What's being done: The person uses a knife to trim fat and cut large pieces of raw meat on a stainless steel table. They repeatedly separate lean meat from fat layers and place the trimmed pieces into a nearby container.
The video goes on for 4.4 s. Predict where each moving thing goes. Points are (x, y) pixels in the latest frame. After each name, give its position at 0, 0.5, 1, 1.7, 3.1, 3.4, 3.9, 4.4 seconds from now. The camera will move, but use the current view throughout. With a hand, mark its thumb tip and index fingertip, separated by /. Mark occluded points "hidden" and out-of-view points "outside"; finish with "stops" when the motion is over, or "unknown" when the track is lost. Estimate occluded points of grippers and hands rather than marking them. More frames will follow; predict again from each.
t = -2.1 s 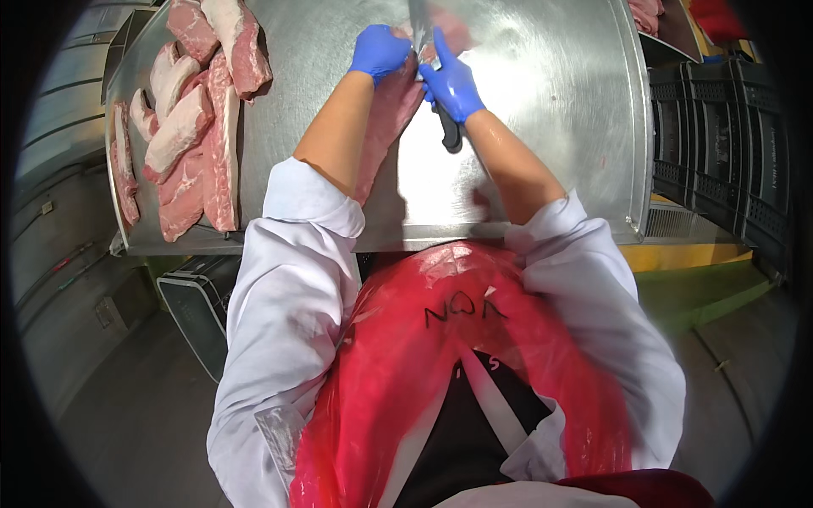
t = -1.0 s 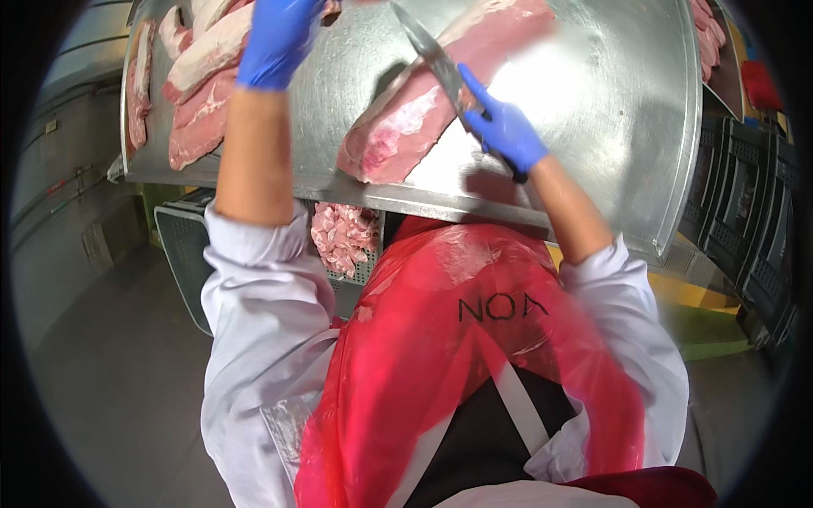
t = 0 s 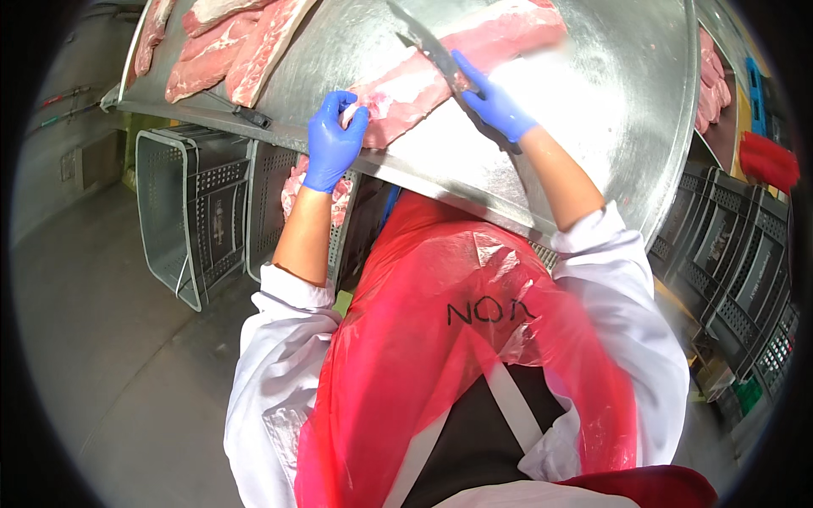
black-handled butcher knife: (455, 79) (513, 167) (426, 97) (397, 107) (337, 119) (403, 148) (597, 99) (612, 132)
long lean pork loin: (445, 70) (442, 66) (439, 63) (443, 62) (408, 75) (408, 75) (432, 65) (485, 42)
ragged meat trimming: hidden hidden hidden (363, 86) (264, 131) (252, 191) hidden hidden
left hand: (359, 111)/(350, 102) (396, 100)/(378, 96) (402, 77)/(394, 84) (366, 51)/(365, 57) (233, 142)/(232, 134) (217, 217)/(220, 202) (412, 68)/(391, 39) (527, 12)/(519, 5)
right hand: (469, 102)/(466, 67) (525, 182)/(516, 141) (440, 118)/(435, 79) (403, 114)/(401, 82) (353, 143)/(348, 109) (413, 161)/(410, 116) (584, 104)/(615, 87) (602, 146)/(624, 128)

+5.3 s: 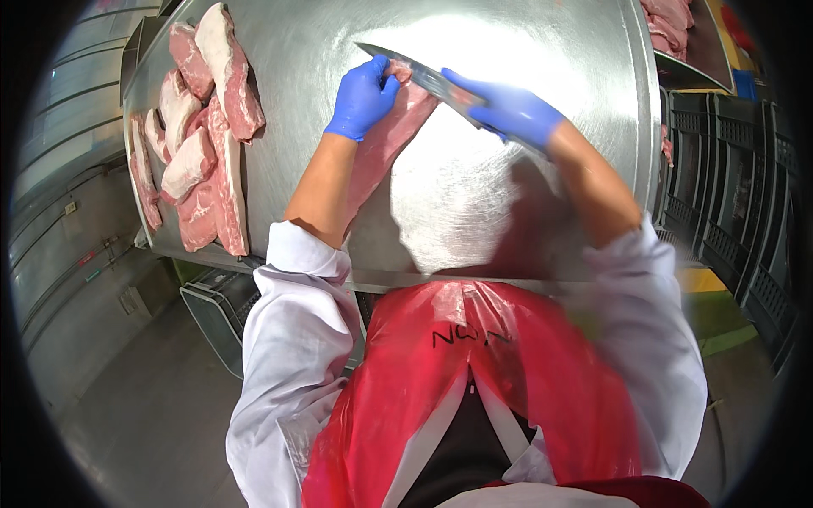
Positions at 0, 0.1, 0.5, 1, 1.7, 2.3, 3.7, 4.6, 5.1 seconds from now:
black-handled butcher knife: (451, 94) (421, 72) (411, 84) (441, 108) (403, 119) (367, 113) (331, 162) (348, 243) (276, 221)
long lean pork loin: (384, 137) (384, 138) (371, 149) (373, 152) (379, 149) (379, 147) (379, 139) (365, 145) (352, 151)
wide strip of fat and meat: hidden hidden (396, 65) (385, 59) (368, 64) (346, 95) (292, 135) (205, 233) (179, 249)
left hand: (398, 73)/(394, 69) (399, 70)/(395, 65) (391, 65)/(388, 62) (378, 46)/(379, 43) (347, 33)/(345, 34) (334, 96)/(334, 82) (264, 90)/(268, 78) (140, 187)/(131, 185) unknown
right hand: (466, 103)/(447, 73) (445, 91)/(423, 61) (440, 99)/(414, 62) (466, 121)/(437, 84) (430, 142)/(405, 102) (369, 120)/(363, 84) (344, 181)/(332, 146) (337, 239)/(325, 207) (296, 236)/(281, 207)

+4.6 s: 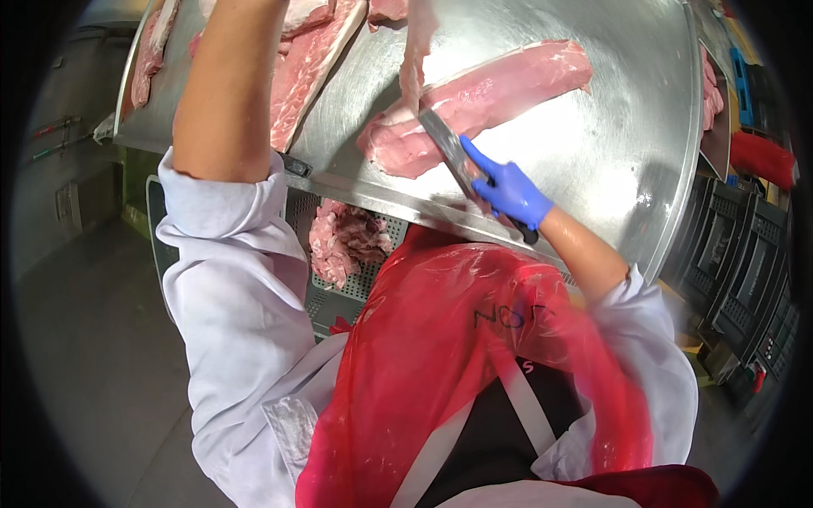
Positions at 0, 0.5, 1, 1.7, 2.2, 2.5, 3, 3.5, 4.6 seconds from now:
black-handled butcher knife: (471, 175) (383, 119) (422, 186) (628, 192) (607, 175) (604, 171) (656, 183) (650, 225) (616, 195)
wide strip of fat and meat: (417, 44) (504, 15) (648, 4) (562, 135) (532, 184) (546, 149) (614, 128) (548, 161) (541, 145)
lean meat offcut: hidden hidden hidden hidden (629, 153) (629, 153) (665, 170) (655, 194) (655, 194)
right hand: (465, 166)/(456, 129) (408, 145)/(394, 107) (446, 203)/(421, 172) (630, 213)/(633, 190) (611, 202)/(615, 178) (617, 196)/(618, 172) (653, 203)/(653, 184) (646, 233)/(653, 213) (622, 213)/(626, 191)

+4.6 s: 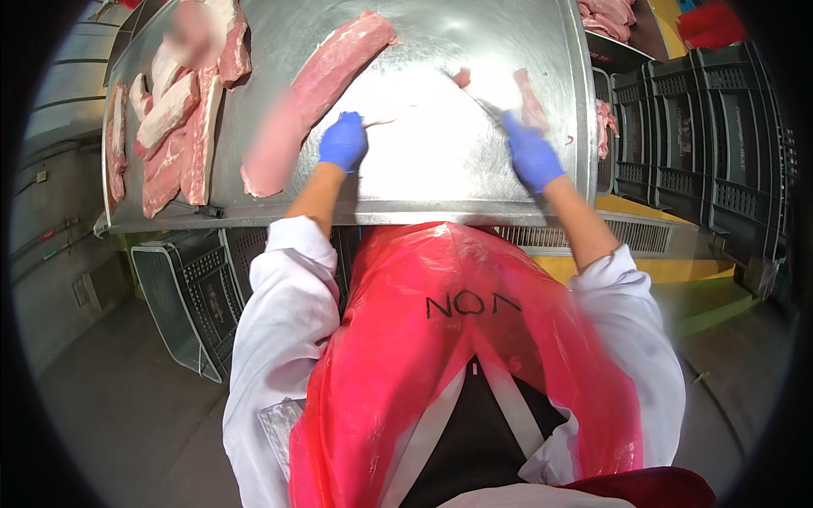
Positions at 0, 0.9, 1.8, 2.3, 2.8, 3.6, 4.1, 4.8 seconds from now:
black-handled butcher knife: (498, 123) (562, 193) (582, 212) (443, 66) (399, 42) (378, 10) (370, 31) (361, 43)
long lean pork loin: (314, 95) (314, 95) (314, 95) (314, 95) (356, 101) (362, 99) (357, 98) (355, 102)
wide strip of fat and meat: (394, 114) (644, 106) hidden hidden hidden hidden hidden hidden
small lean meat offcut: (461, 79) (461, 79) (341, 134) hidden hidden hidden hidden hidden
left hand: (357, 127)/(353, 126) outside/(699, 5) (352, 137)/(343, 129) (257, 224)/(239, 216) (339, 54)/(340, 64) (361, 11)/(360, 20) (363, 1)/(358, 5) outside
right hand: (515, 139)/(509, 114) (567, 216)/(559, 194) (581, 227)/(583, 208) (449, 94)/(448, 95) (396, 52)/(396, 56) (374, 17)/outside (374, 43)/(377, 17) (383, 54)/(371, 34)

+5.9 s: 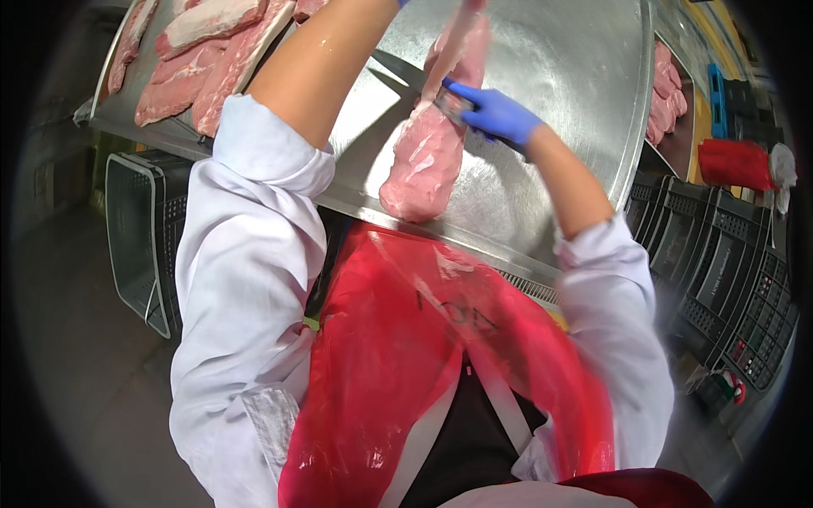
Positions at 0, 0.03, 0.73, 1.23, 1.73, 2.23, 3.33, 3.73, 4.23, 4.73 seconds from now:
black-handled butcher knife: (445, 99) (437, 99) (462, 187) (456, 34) (471, 177) (461, 64) (469, 158) (496, 133) (472, 137) (563, 218)
long lean pork loin: (434, 127) (432, 129) (431, 125) (445, 120) (415, 99) (435, 110) (430, 112) (430, 112) (432, 116) (528, 47)
long thin strip of fat and meat: (455, 41) (453, 42) (211, 240) hidden hidden hidden hidden hidden hidden hidden
small fat scrap: hidden hidden hidden hidden hidden hidden (406, 4) (240, 203) hidden hidden
left hand: outside outside (82, 316)/(82, 286) (222, 224)/(210, 218) (350, 67)/(345, 58) (437, 49)/(438, 54) (411, 7)/(413, 5) (244, 195)/(233, 192) (416, 150)/(395, 113) (539, 20)/outside
right hand: (479, 126)/(450, 90) (475, 126)/(446, 91) (485, 206)/(462, 161) (454, 32)/(459, 13) (474, 198)/(489, 149) (460, 76)/(480, 44) (477, 177)/(482, 133) (494, 154)/(504, 117) (496, 162)/(474, 125) (559, 248)/(578, 214)

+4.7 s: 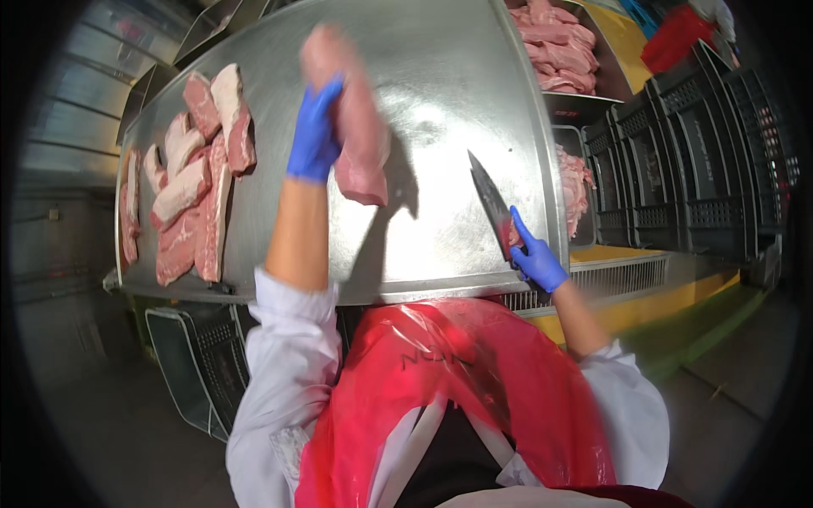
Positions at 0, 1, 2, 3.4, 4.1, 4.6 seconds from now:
black-handled butcher knife: (502, 222) (505, 192) (474, 216) (353, 171) (338, 189) (331, 209)
long lean pork loin: (353, 117) outside hidden hidden hidden hidden
fat-capped pork loin piece: (235, 117) (235, 117) (261, 136) (318, 173) (318, 173) (313, 180)
left hand: (335, 97)/(333, 83) (405, 23)/(376, 26) (276, 141)/(265, 134) (337, 187)/(332, 192) (327, 187)/(324, 198) (311, 202)/(310, 204)
right hand: (514, 251)/(514, 210) (507, 227)/(516, 188) (483, 244)/(491, 205) (361, 187)/(359, 153) (356, 209)/(342, 179) (363, 219)/(337, 199)

